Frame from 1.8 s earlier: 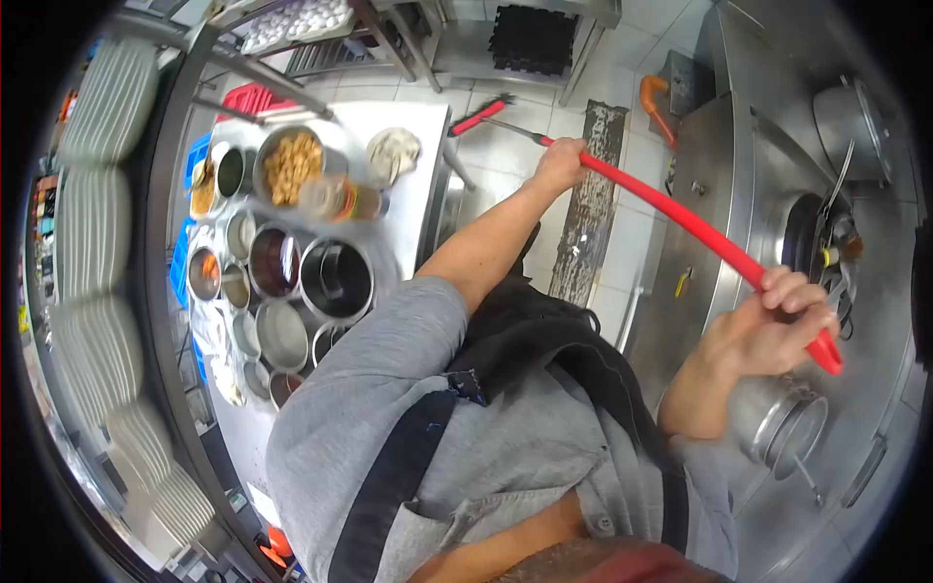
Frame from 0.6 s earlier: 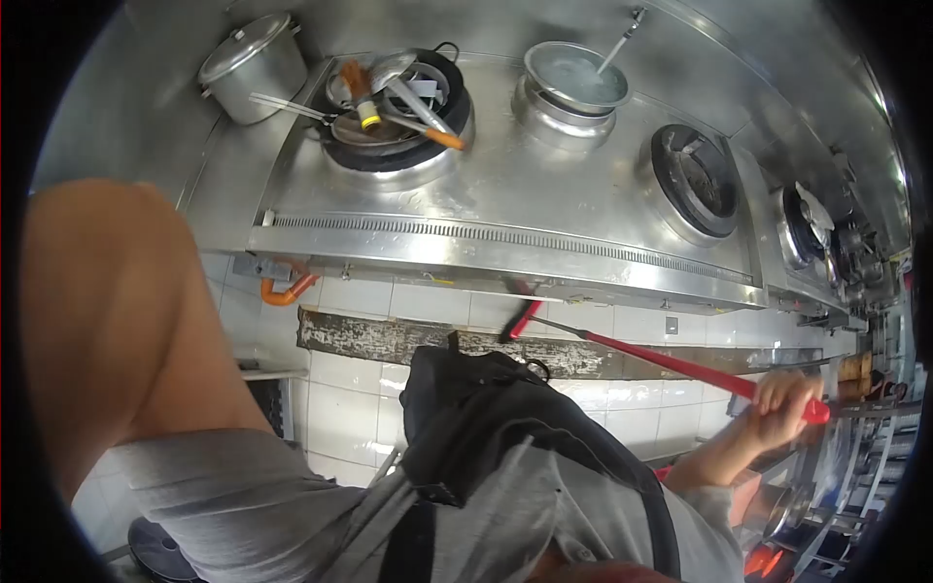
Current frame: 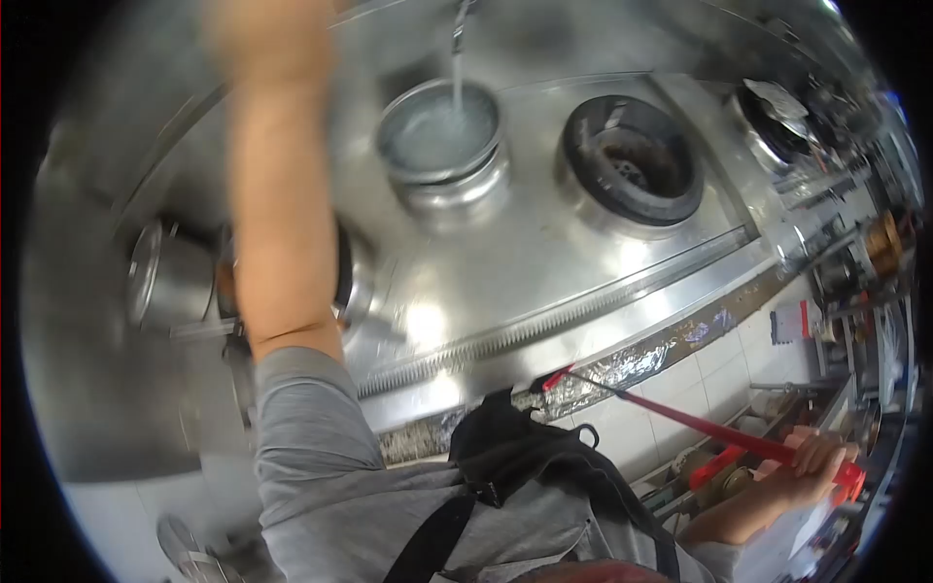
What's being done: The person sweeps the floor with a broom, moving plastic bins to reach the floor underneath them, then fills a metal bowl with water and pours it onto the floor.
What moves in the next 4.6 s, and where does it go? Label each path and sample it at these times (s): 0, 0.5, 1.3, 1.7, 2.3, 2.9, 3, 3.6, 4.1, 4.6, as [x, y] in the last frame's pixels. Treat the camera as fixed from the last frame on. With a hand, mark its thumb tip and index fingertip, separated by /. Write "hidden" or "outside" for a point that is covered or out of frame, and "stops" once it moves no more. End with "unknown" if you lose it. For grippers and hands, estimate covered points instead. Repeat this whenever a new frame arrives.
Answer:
red-handled broom: [678, 417] [730, 383] outside outside outside outside outside outside hidden hidden
metal swivel faucet: [459, 51] [433, 13] hidden hidden hidden hidden hidden hidden hidden hidden
left hand: outside [408, 47]/[407, 35] [590, 551]/[617, 550] outside outside outside outside outside outside outside

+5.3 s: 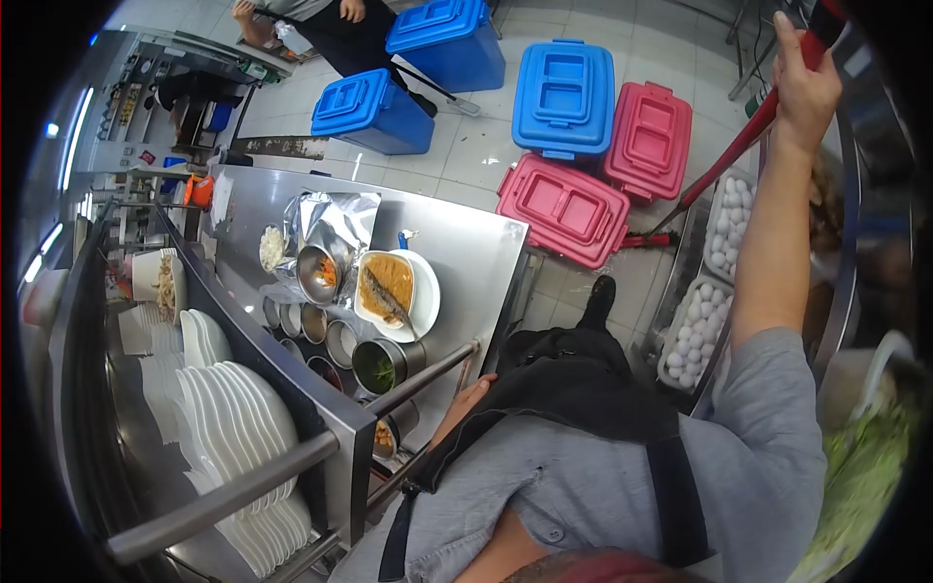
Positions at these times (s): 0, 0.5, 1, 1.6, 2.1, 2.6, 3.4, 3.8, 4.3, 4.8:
red-handled broom: [725, 160] [669, 31] [707, 55] [694, 37] [710, 75] [696, 77] [664, 77] [718, 104] [718, 110] [671, 66]
large blue lidded bin: [563, 99] [563, 99] [563, 99] [564, 95] [556, 84] [530, 58] stops
red lidded bin: [564, 210] [564, 210] [564, 210] [564, 210] [564, 210] [564, 210] [545, 194] [503, 162] [472, 141] [472, 141]
red lidded bin: [647, 140] [647, 140] [647, 140] [647, 140] [647, 140] [647, 140] [647, 140] [647, 140] [650, 142] [591, 169]
left hand: [484, 382]/[494, 379] [493, 311]/[511, 311] [510, 227]/[517, 244] [588, 109]/[574, 95] [574, 75]/[564, 75] [546, 86]/[528, 80] [542, 164]/[524, 166] [490, 125]/[474, 133] [606, 141]/[604, 157] [538, 164]/[528, 180]

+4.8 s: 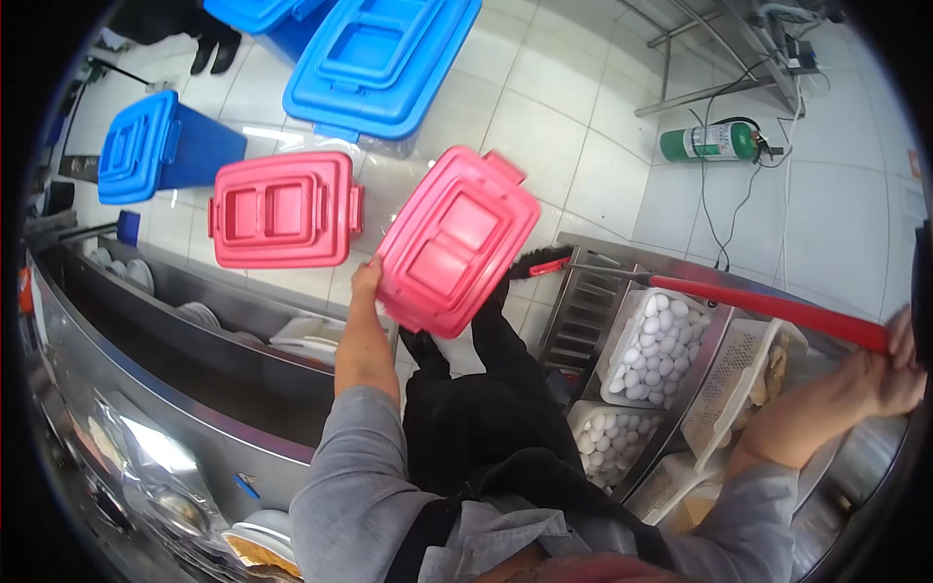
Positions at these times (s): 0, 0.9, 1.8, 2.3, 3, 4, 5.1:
red-handled broom: [707, 293] [882, 165] outside [778, 49] [806, 169] [807, 139] [786, 159]
red lidded bin: [455, 240] [464, 264] stops
left hand: [381, 249]/[366, 264] [704, 151]/[681, 118] outside [729, 82]/[728, 83] [727, 181]/[724, 184] [720, 174]/[711, 166] [688, 135]/[688, 129]

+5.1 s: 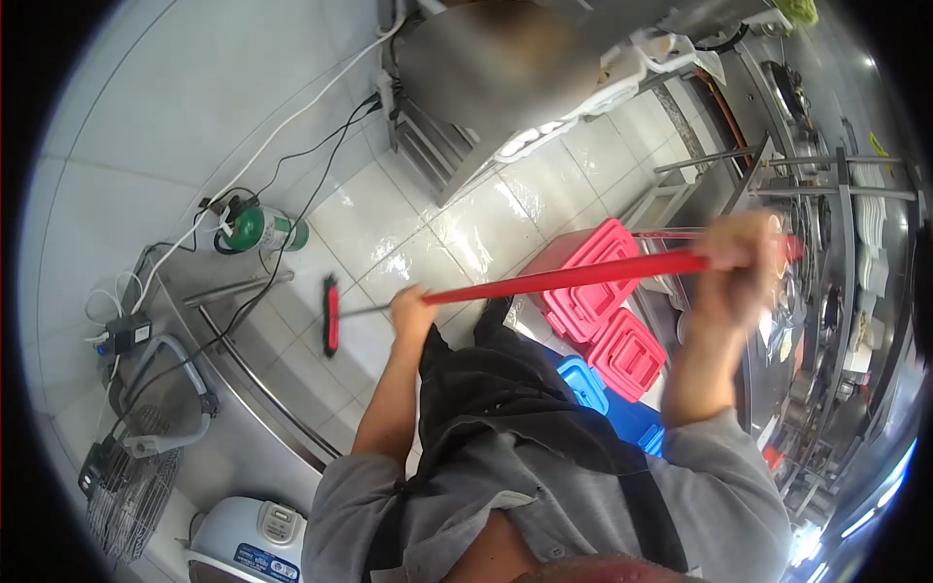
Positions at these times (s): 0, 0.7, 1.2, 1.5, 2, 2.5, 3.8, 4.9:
red-handled broom: [481, 291] [686, 216] [708, 329] [558, 305] [674, 274] [330, 353] [668, 305] [737, 188]
left hand: [429, 294]/[422, 299] [641, 209]/[627, 208] [671, 312]/[656, 313] [521, 297]/[512, 301] [676, 258]/[665, 256] [320, 326]/[313, 330] [611, 284]/[595, 290] [689, 206]/[686, 200]
right hand: [763, 230]/[751, 240] [836, 287]/[825, 296] unknown

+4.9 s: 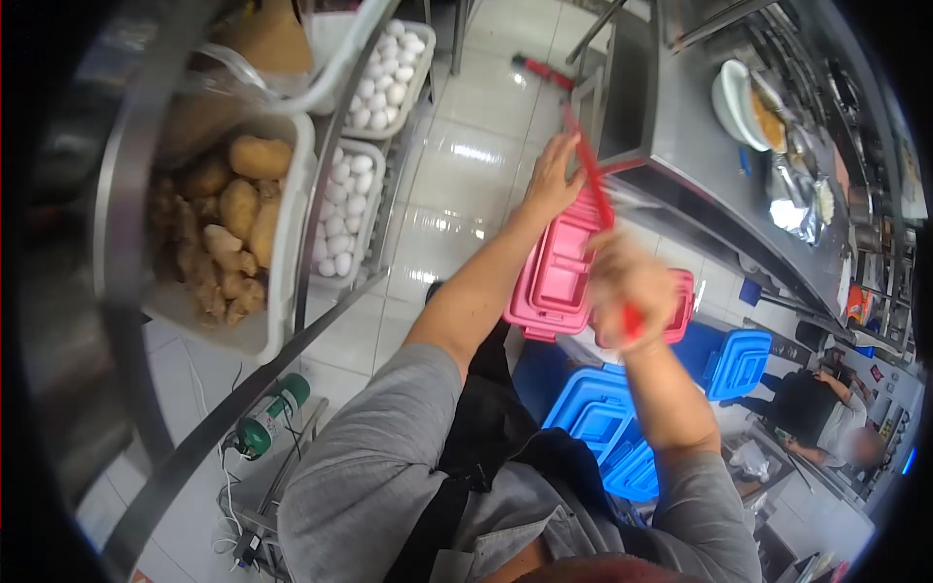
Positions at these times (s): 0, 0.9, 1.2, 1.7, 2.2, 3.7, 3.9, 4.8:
red-handled broom: [589, 168] [621, 175] [618, 186] [675, 349] [709, 310] [758, 424] [747, 435] [783, 390]
red lidded bin: [674, 306] [674, 306] [674, 306] [674, 306] [648, 309] [524, 283] stops
red lidded bin: [557, 270] [470, 252] [433, 222] [434, 210] stops
left hand: [579, 162]/[571, 154] [433, 220]/[428, 244] [425, 199]/[406, 198] [657, 303]/[632, 308] [621, 288]/[607, 281] [730, 406]/[725, 402] [727, 414]/[715, 413] [766, 380]/[761, 381]
right hand: [598, 286]/[608, 292] [717, 358]/[710, 361] [721, 377]/[702, 373] unknown

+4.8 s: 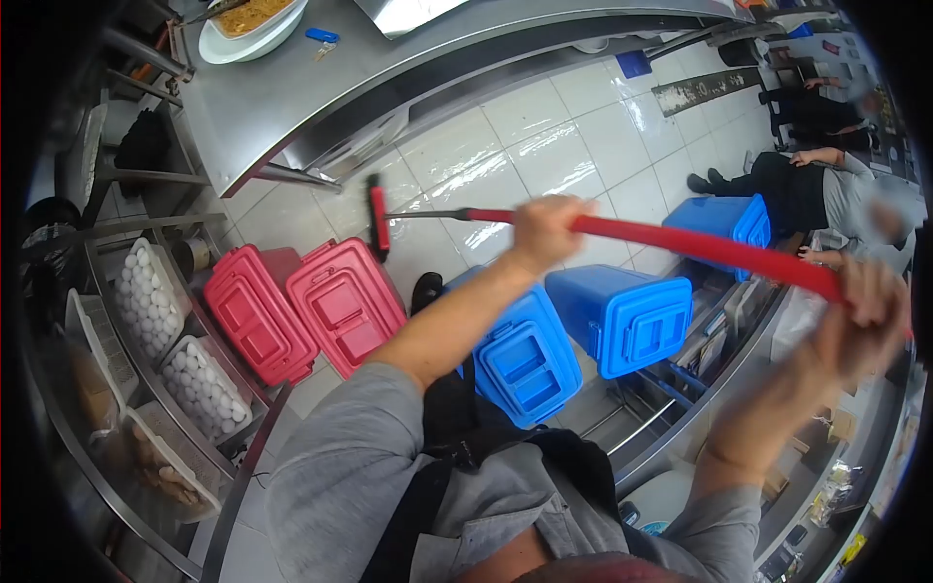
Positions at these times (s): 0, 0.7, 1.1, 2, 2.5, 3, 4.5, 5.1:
red-handled broom: [598, 226] [628, 132] [637, 275] [668, 180] [682, 216] [687, 242] [665, 435] [616, 475]
large blue lidded bin: [518, 357] [518, 357] [518, 357] [518, 357] [518, 357] [519, 356] [469, 170] [496, 181]
left hand: [593, 209]/[584, 218] [654, 161]/[648, 152] [737, 328]/[711, 327] [671, 230]/[670, 216] [686, 255]/[676, 247] [539, 281]/[522, 279] [380, 203]/[373, 211] [625, 299]/[608, 295]
right hand: [900, 291]/[885, 322] [632, 156]/[637, 162] unknown

